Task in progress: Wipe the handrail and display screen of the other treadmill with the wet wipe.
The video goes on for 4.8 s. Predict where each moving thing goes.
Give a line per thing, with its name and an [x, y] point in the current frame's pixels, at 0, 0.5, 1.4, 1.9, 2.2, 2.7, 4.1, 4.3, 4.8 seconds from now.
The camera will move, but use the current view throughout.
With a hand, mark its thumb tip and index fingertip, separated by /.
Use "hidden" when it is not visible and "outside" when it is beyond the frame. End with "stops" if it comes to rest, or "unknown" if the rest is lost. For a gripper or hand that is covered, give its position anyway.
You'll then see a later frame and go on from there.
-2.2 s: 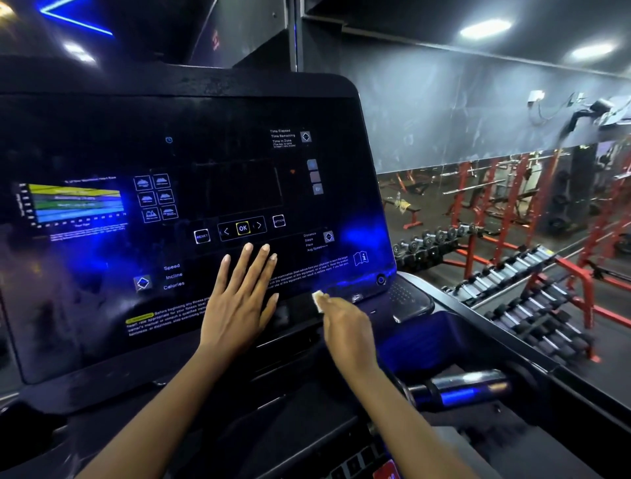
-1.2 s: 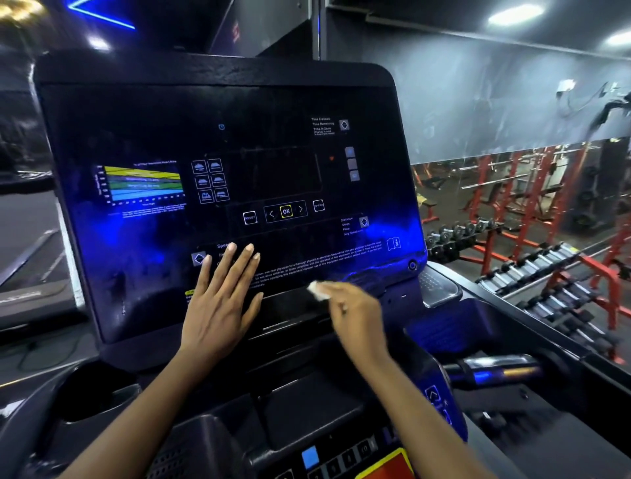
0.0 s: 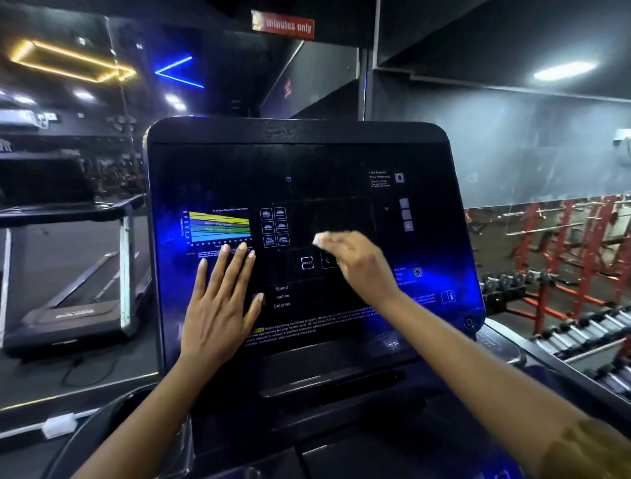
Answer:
white wet wipe: [320, 240] [305, 170] [249, 176] [222, 242] [187, 163] [179, 330] [237, 391] [261, 312] [323, 364]
left hand: [258, 292]/[244, 251] [257, 291]/[245, 251] [204, 274]/[181, 231] [184, 273]/[148, 244] [179, 274]/[149, 244] [155, 288]/[150, 256] [184, 311]/[150, 283] [190, 315]/[154, 284] [188, 317]/[153, 286]
right hand: [340, 253]/[322, 236] [317, 179]/[307, 166] [267, 184]/[249, 173] [238, 232]/[221, 229] [197, 161]/[191, 163] [189, 330]/[185, 330] [256, 389]/[237, 395] [275, 319]/[257, 315] [336, 373]/[316, 365]

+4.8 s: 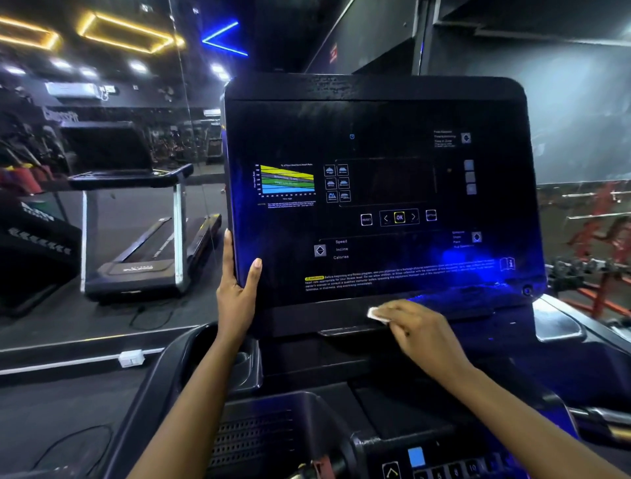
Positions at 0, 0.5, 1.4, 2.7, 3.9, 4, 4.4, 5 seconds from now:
white wet wipe: [377, 314] [304, 340] [455, 408] [375, 438] outside [365, 468] outside [533, 405]
left hand: [258, 261]/[228, 232] [258, 261]/[228, 232] outside/[374, 417] outside/[352, 420] outside/[348, 423] outside/[346, 422] outside/[352, 421] outside/[412, 417]
right hand: [389, 323]/[370, 314] [319, 339]/[297, 334] [464, 410]/[443, 385] [408, 475]/[379, 433] outside outside outside [565, 456]/[537, 413]

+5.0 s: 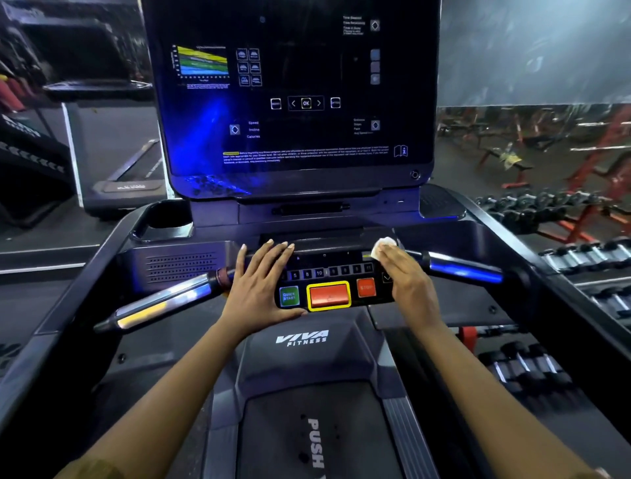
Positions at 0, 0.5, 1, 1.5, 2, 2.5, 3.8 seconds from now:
white wet wipe: [383, 246] [388, 242] [390, 276] [353, 293] [327, 274] [311, 259] [300, 276]
left hand: [308, 309]/[288, 246] [309, 307]/[289, 246] [309, 309]/[288, 248] [308, 309]/[289, 250] [308, 307]/[289, 250] [304, 304]/[289, 250] [270, 314]/[259, 245]
right hand: [397, 278]/[382, 250] [401, 274]/[391, 247] [399, 295]/[393, 275] [371, 301]/[366, 282] [334, 291]/[329, 276] [306, 285]/[305, 265] [306, 290]/[305, 279]

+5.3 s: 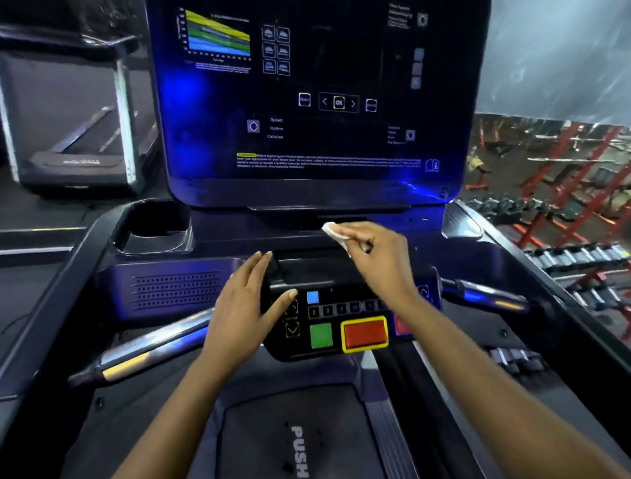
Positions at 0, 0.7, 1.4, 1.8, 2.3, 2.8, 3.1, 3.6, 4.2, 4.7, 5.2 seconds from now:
white wet wipe: [334, 232] [313, 257] [390, 261] [349, 255] [303, 254] [302, 278] [376, 257] [323, 268] [329, 228] [305, 254] [298, 273]
left hand: [300, 288]/[268, 247] [301, 281]/[270, 254] [303, 280]/[269, 259] [302, 280]/[268, 260] [301, 280]/[269, 260] [301, 282]/[270, 258] [300, 281]/[268, 259] [301, 280]/[269, 258] stops
right hand: [343, 241]/[330, 227] [339, 254]/[312, 258] [402, 264]/[384, 266] [359, 251]/[342, 251] [311, 252]/[296, 249] [334, 275]/[308, 278] [384, 253]/[367, 253] [330, 250]/[309, 252] [350, 232]/[333, 230] [320, 252]/[306, 252] [316, 269]/[298, 269]

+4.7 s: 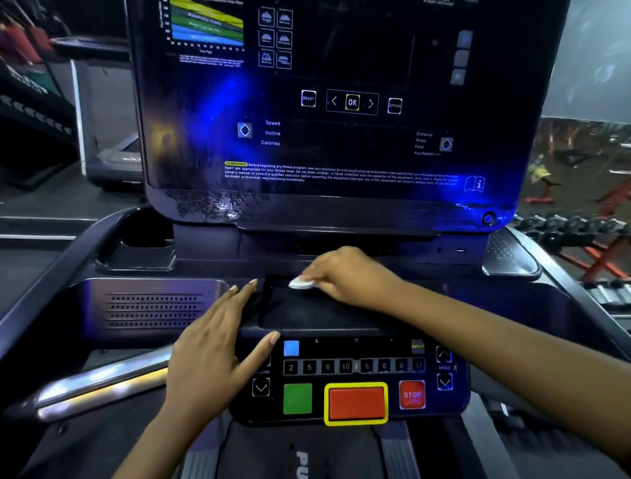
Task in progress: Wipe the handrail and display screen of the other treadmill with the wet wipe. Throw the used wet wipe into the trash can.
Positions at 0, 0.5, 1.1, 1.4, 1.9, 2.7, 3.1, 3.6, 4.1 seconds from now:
white wet wipe: [301, 283] [284, 310] [365, 337] outside hidden hidden hidden hidden hidden
left hand: [276, 324]/[252, 287] [275, 325]/[251, 282] [278, 365]/[266, 284] outside/[389, 443] unknown
right hand: [318, 283]/[302, 280] [308, 306]/[284, 305] [388, 351]/[370, 334] outside unknown

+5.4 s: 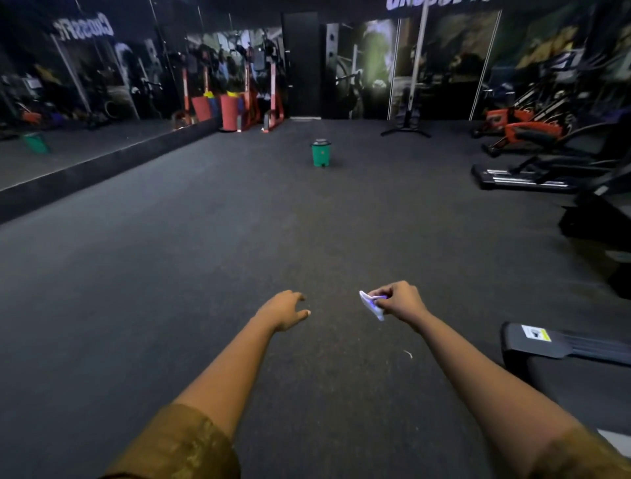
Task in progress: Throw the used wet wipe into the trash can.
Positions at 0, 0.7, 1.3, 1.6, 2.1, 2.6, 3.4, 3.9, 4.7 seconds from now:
white wet wipe: [372, 304] [362, 189] [355, 147] [345, 130] [343, 119] [337, 112] [328, 110] [322, 110] [320, 110]
left hand: [309, 310]/[301, 296] [331, 191]/[327, 189] [332, 154]/[328, 153] [326, 137]/[322, 138] [329, 121]/[326, 122] [326, 116]/[324, 116] [321, 113]/[319, 114] [317, 114]/[316, 115] [316, 114]/[314, 115]
right hand: [379, 304]/[369, 299] [366, 183]/[361, 185] [354, 142]/[353, 145] [344, 127]/[343, 130] [345, 115]/[343, 117] [339, 110]/[337, 112] [330, 108]/[328, 109] [323, 108]/[322, 109] [322, 109]/[320, 110]

